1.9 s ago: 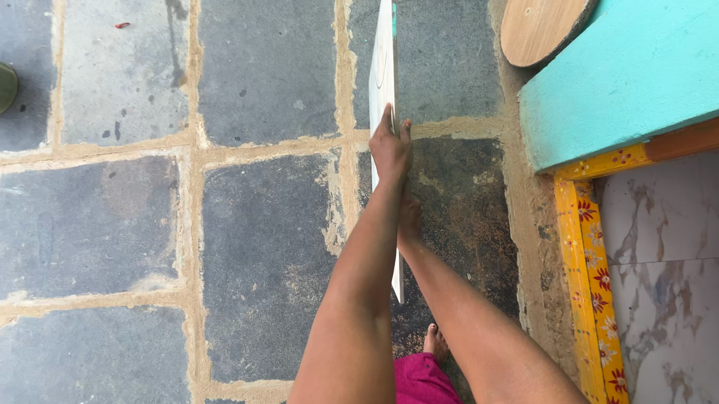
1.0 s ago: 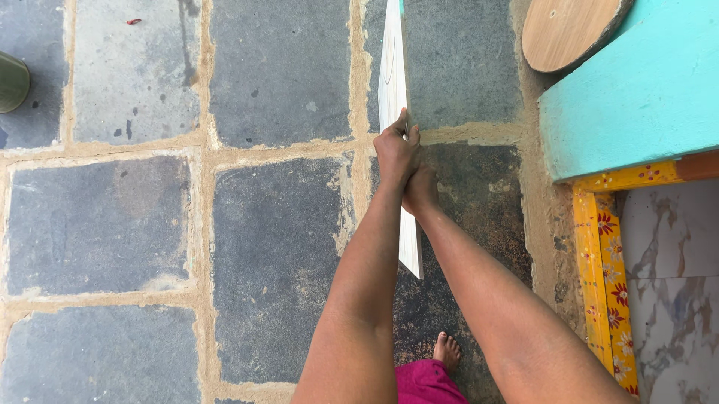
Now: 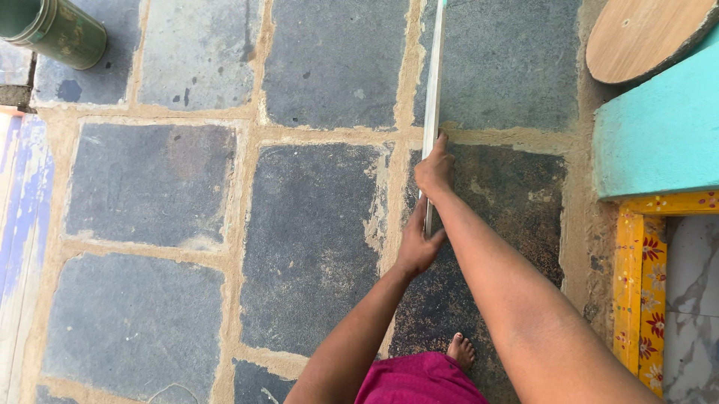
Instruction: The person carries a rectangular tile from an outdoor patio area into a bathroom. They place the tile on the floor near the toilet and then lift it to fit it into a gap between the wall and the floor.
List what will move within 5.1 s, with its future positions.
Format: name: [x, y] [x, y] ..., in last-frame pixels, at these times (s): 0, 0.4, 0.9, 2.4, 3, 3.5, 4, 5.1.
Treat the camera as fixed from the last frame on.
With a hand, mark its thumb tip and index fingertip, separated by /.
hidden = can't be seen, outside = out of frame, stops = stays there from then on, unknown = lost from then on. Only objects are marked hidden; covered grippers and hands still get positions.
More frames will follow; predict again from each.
white marbled rectangular tile: [431, 118] [441, 111] [440, 63] outside outside outside outside outside
left hand: [444, 225]/[423, 193] [444, 234]/[439, 188] [459, 170]/[441, 129] outside outside outside outside outside
right hand: [428, 160]/[441, 130] [442, 154]/[453, 125] [437, 100]/[452, 73] outside outside outside outside outside

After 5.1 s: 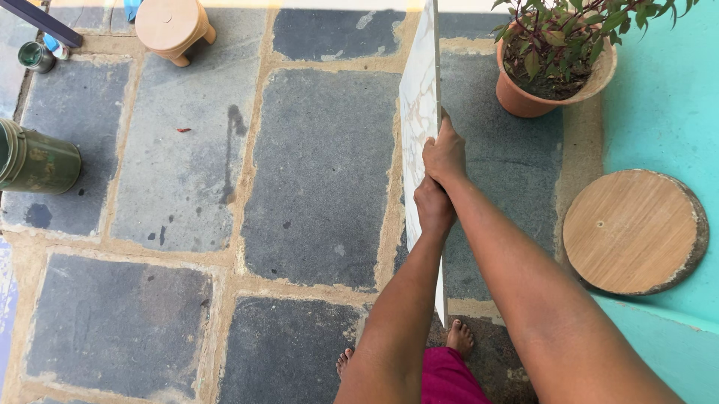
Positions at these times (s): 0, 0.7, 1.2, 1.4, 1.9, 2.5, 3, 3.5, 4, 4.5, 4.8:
white marbled rectangular tile: [422, 140] [417, 137] [418, 127] [414, 123] [418, 116] [421, 118] [414, 133] [407, 144] [414, 145] [428, 114] [429, 82]
left hand: [455, 177]/[441, 168] [436, 218]/[422, 190] [443, 183]/[431, 179] [441, 174]/[431, 172] [444, 167]/[434, 167] [443, 160]/[431, 153] [429, 161]/[411, 149] [422, 220]/[402, 187] [424, 224]/[411, 187] [443, 174]/[426, 145] [445, 108]/[432, 99]
right hand: [431, 137]/[439, 104] [430, 121]/[437, 88] [429, 148]/[435, 111] [428, 142]/[431, 106] [429, 135]/[434, 103] [416, 138]/[432, 113] [432, 168]/[422, 169] [399, 262]/[417, 217] [406, 238]/[412, 237] [416, 197]/[426, 187] [420, 140]/[428, 147]

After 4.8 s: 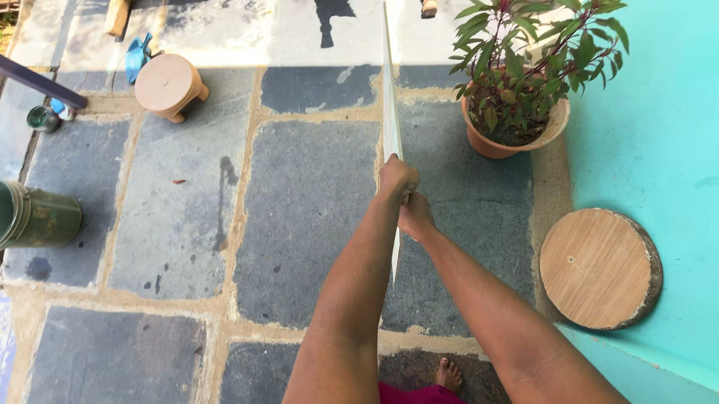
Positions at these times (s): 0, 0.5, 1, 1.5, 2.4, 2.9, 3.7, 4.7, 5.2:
white marbled rectangular tile: [392, 148] [380, 109] [365, 93] [362, 71] [400, 20] [412, 10] outside outside outside
left hand: [407, 171]/[397, 162] [396, 98]/[394, 109] [376, 59]/[373, 61] [338, 26]/[350, 36] [400, 57]/[394, 41] [417, 42]/[409, 32] [416, 48]/[416, 31] [445, 16]/[439, 20] [439, 24]/[433, 29]
right hand: [387, 200]/[396, 204] [366, 129]/[382, 135] [352, 104]/[364, 108] [358, 69]/[363, 75] outside [413, 21]/[421, 6] outside [446, 2]/outside [441, 5]/outside

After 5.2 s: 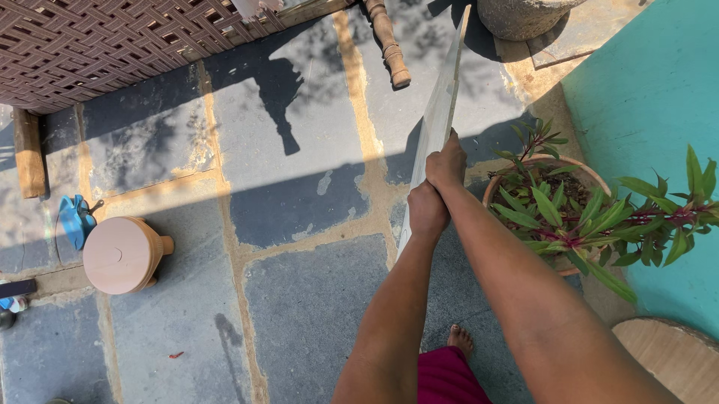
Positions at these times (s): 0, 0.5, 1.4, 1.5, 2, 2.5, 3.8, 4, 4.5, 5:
white marbled rectangular tile: [436, 132] [423, 139] [424, 159] [430, 151] [452, 111] [460, 76] [504, 26] [508, 34] outside outside
left hand: [447, 189]/[440, 190] [429, 232]/[414, 199] [419, 273]/[410, 264] [421, 266]/[413, 256] [436, 168]/[433, 162] [490, 60]/[477, 82] outside outside outside outside
right hand: [440, 154]/[447, 128] [425, 151]/[435, 125] [410, 233]/[425, 199] [416, 225]/[430, 193] [443, 121]/[466, 111] [483, 62]/[514, 56] outside outside outside outside

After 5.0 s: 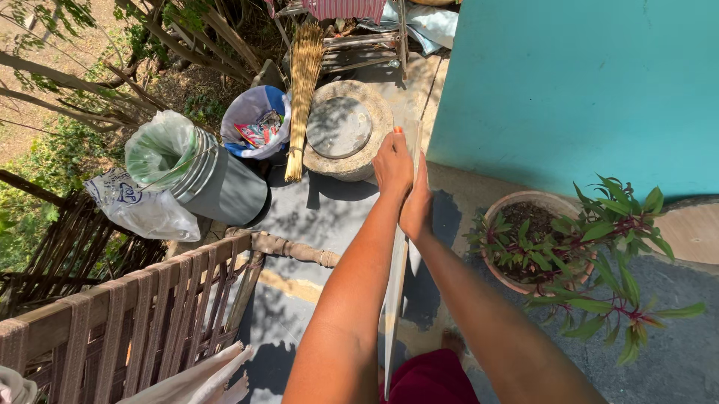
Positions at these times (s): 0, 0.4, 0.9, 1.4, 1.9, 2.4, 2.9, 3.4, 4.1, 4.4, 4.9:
white marbled rectangular tile: [401, 241] [401, 192] [406, 169] [407, 152] [410, 150] [414, 143] [415, 134] [416, 129] [412, 129] [406, 128] [405, 112]
left hand: [395, 130]/[401, 132] [396, 191]/[401, 192] [416, 210]/[410, 199] [411, 217]/[403, 202] [418, 200]/[417, 201] [419, 182]/[421, 183] [419, 180]/[420, 179] [418, 181]/[419, 182] [411, 174]/[414, 178] [402, 177]/[402, 180] [404, 157]/[404, 160]
right hand: [406, 180]/[420, 153] [412, 157]/[427, 118] [416, 161]/[433, 122] [414, 157]/[427, 117] [417, 163]/[429, 130] [422, 150]/[432, 119] [422, 147]/[433, 118] [424, 147]/[432, 119] [414, 152]/[427, 122] [402, 152]/[414, 124] [404, 135]/[414, 105]

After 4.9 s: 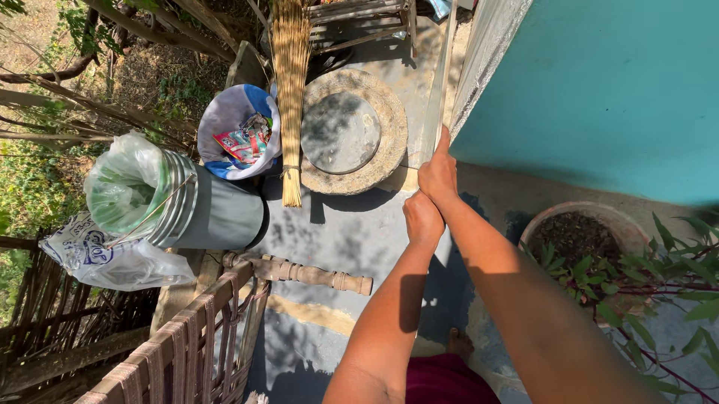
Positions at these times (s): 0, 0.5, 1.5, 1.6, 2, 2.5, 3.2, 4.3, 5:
white marbled rectangular tile: [434, 135] [449, 94] [433, 83] [432, 83] [432, 75] [437, 56] [438, 49] [426, 51] [451, 48]
left hand: [435, 196]/[434, 198] [446, 145]/[446, 148] [433, 132]/[432, 138] [432, 132]/[432, 139] [433, 131]/[431, 136] [435, 107]/[435, 111] [435, 103]/[433, 105] [424, 102]/[424, 106] [446, 103]/[445, 104]
right hand: [433, 164]/[444, 124] [446, 116]/[461, 76] [434, 103]/[442, 60] [433, 103]/[441, 60] [433, 100]/[445, 59] [437, 81]/[452, 42] [436, 76]/[450, 36] [424, 71]/[436, 33] [449, 70]/[460, 33]

